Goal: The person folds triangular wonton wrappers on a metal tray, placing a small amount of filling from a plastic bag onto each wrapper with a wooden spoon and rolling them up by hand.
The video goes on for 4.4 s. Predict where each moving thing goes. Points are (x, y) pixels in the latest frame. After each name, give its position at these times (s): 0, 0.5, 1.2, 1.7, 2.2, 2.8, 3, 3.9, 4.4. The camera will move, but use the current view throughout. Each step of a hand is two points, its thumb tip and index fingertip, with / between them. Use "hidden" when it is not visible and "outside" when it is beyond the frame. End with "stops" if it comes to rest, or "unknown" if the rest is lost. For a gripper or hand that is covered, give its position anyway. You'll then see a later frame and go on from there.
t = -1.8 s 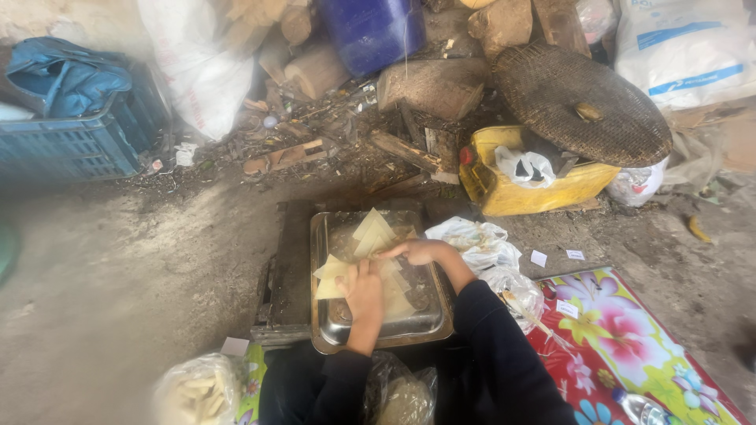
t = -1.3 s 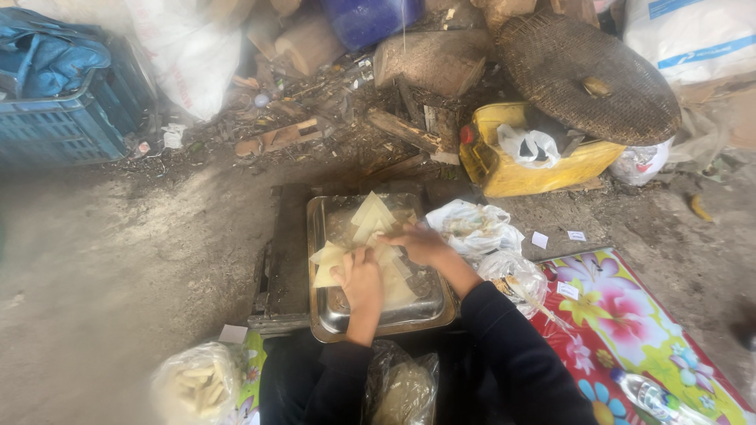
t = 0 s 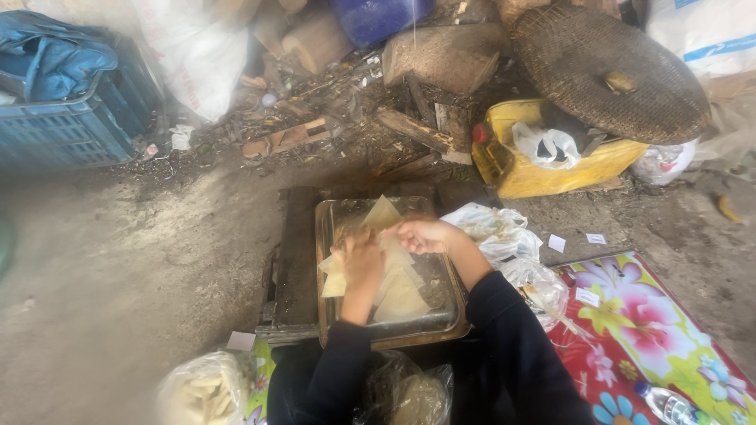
left hand: (381, 255)/(373, 231) (383, 257)/(371, 236) (382, 259)/(370, 239) (384, 248)/(372, 246) (366, 246)/(370, 245) (369, 245)/(369, 243) (372, 249)/(371, 232) (361, 227)/(358, 211) (382, 313)/(373, 285)
right hand: (396, 232)/(381, 235) (409, 228)/(387, 219) (412, 232)/(383, 220) (407, 210)/(376, 205) (404, 186)/(388, 175) (419, 307)/(395, 289) (418, 296)/(394, 282) (434, 303)/(414, 284) (407, 298)/(388, 289)

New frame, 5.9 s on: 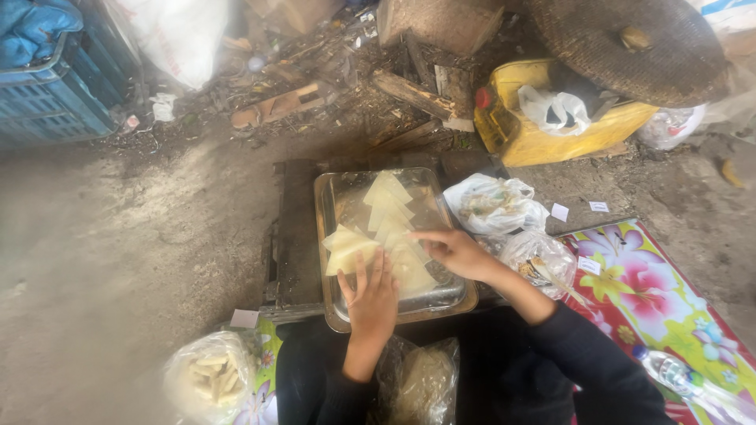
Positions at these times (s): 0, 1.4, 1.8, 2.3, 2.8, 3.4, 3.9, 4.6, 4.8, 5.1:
right hand: (426, 250)/(403, 229) (435, 245)/(396, 222) (431, 257)/(399, 230) (448, 255)/(407, 247) (438, 253)/(399, 241) (429, 232)/(389, 227) (413, 217)/(394, 204) (425, 233)/(394, 212) (427, 214)/(397, 197) (407, 213)/(386, 197)

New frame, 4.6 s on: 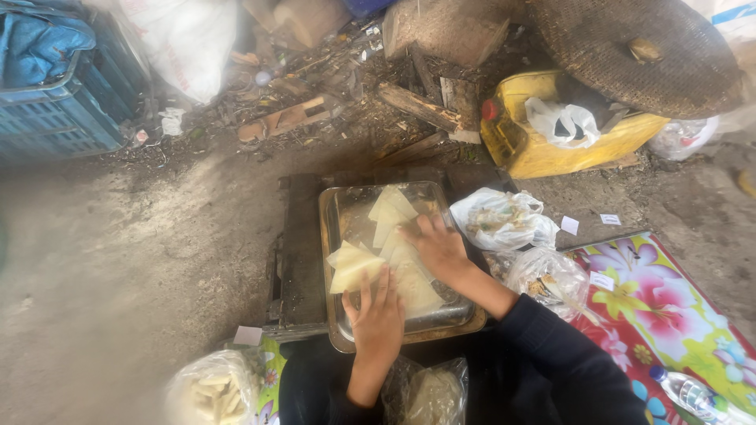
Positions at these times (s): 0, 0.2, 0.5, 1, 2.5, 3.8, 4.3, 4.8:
small pale wooden spoon: (568, 301) (568, 301) (568, 301) (568, 301) (568, 301) (568, 301) (574, 288) (554, 285)
left hand: (401, 297)/(391, 271) (401, 297)/(391, 271) (401, 297)/(391, 271) (402, 296)/(391, 269) (404, 297)/(392, 270) (398, 297)/(400, 280) (405, 317)/(401, 300) (403, 317)/(402, 311)
right hand: (431, 249)/(399, 227) (432, 229)/(402, 212) (412, 228)/(390, 211) (396, 209)/(391, 197) (422, 187)/(398, 175) (585, 299)/(602, 296) (602, 292)/(599, 288) (577, 289)/(572, 284)

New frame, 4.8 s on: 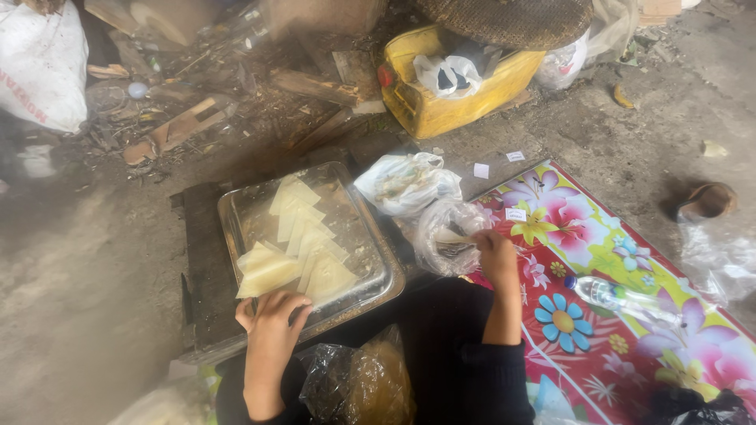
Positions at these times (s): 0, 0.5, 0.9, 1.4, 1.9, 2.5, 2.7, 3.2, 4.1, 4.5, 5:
small pale wooden spoon: (458, 238) (421, 245) (345, 270) (420, 233) (459, 241) stops
triangular wonton wrapper: (330, 277) (330, 277) (330, 277) (323, 276) (324, 276) (322, 272) (321, 271) (319, 270) (317, 266) (316, 263) (316, 256)
left hand: (310, 310)/(307, 305) (307, 299)/(305, 296) (306, 297)/(302, 294) (317, 302)/(318, 287) (319, 309)/(322, 293) (317, 303)/(318, 292) (318, 307)/(319, 293) (320, 298)/(318, 291) (315, 289)/(312, 281) (314, 282)/(312, 280) (317, 279)/(315, 273)
right hand: (481, 237)/(477, 234) (448, 244)/(442, 243) (375, 267)/(362, 260) (452, 237)/(450, 235) (474, 243)/(481, 231) (343, 293)/(339, 271) (336, 299)/(331, 277) (330, 293)/(326, 281) (327, 288)/(324, 278) (322, 277)/(320, 272) (325, 272)/(320, 270)

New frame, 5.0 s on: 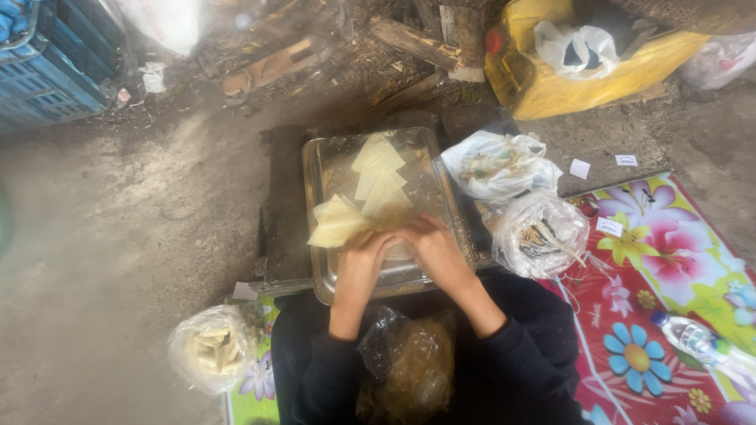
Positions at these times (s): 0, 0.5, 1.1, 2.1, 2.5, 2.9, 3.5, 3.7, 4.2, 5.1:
triangular wonton wrapper: (392, 221) (389, 222) (387, 217) (386, 215) (386, 211) (387, 211) (386, 207) (384, 207) (384, 221) (392, 227)
left hand: (393, 244)/(392, 237) (390, 244)/(386, 239) (390, 240)/(388, 229) (391, 231)/(386, 229) (390, 230)/(387, 225) (390, 230)/(389, 220) (381, 213)/(379, 207) (378, 212)/(376, 205) (375, 228)/(375, 219) (385, 243)/(386, 234)
right hand: (402, 239)/(397, 235) (400, 245)/(400, 236) (406, 238)/(396, 230) (400, 230)/(397, 225) (403, 228)/(394, 222) (403, 226)/(395, 217) (430, 210)/(417, 196) (415, 234)/(401, 225) (412, 235)/(405, 227) (419, 258)/(390, 241)

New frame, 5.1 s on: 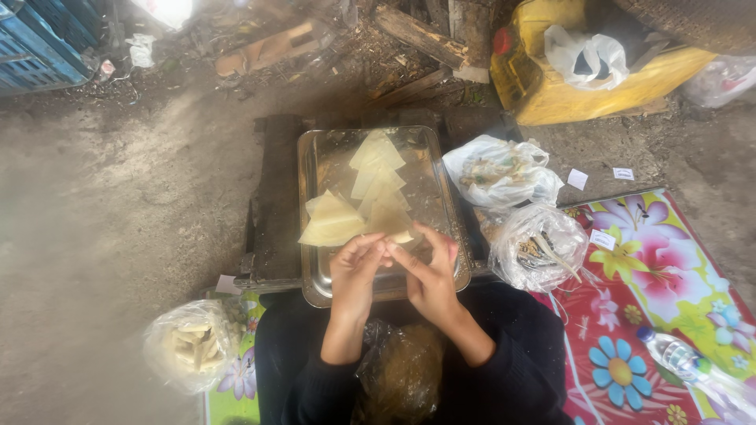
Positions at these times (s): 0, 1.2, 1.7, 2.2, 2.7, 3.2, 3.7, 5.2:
triangular wonton wrapper: (391, 230) (402, 245) (409, 255) (409, 263) (410, 262) (409, 266) (407, 270) (414, 273)
left hand: (383, 246)/(384, 237) (400, 265)/(399, 248) (398, 263)/(400, 247) (406, 269)/(407, 249) (417, 270)/(413, 249) (421, 271)/(412, 261) (408, 272)/(402, 267) (414, 281)/(417, 266)
right hand: (418, 264)/(390, 245) (428, 281)/(413, 265) (419, 266)/(437, 250) (417, 271)/(424, 256) (423, 265)/(422, 258) (426, 269)/(426, 267) (412, 280)/(414, 266) (423, 275)/(422, 265)

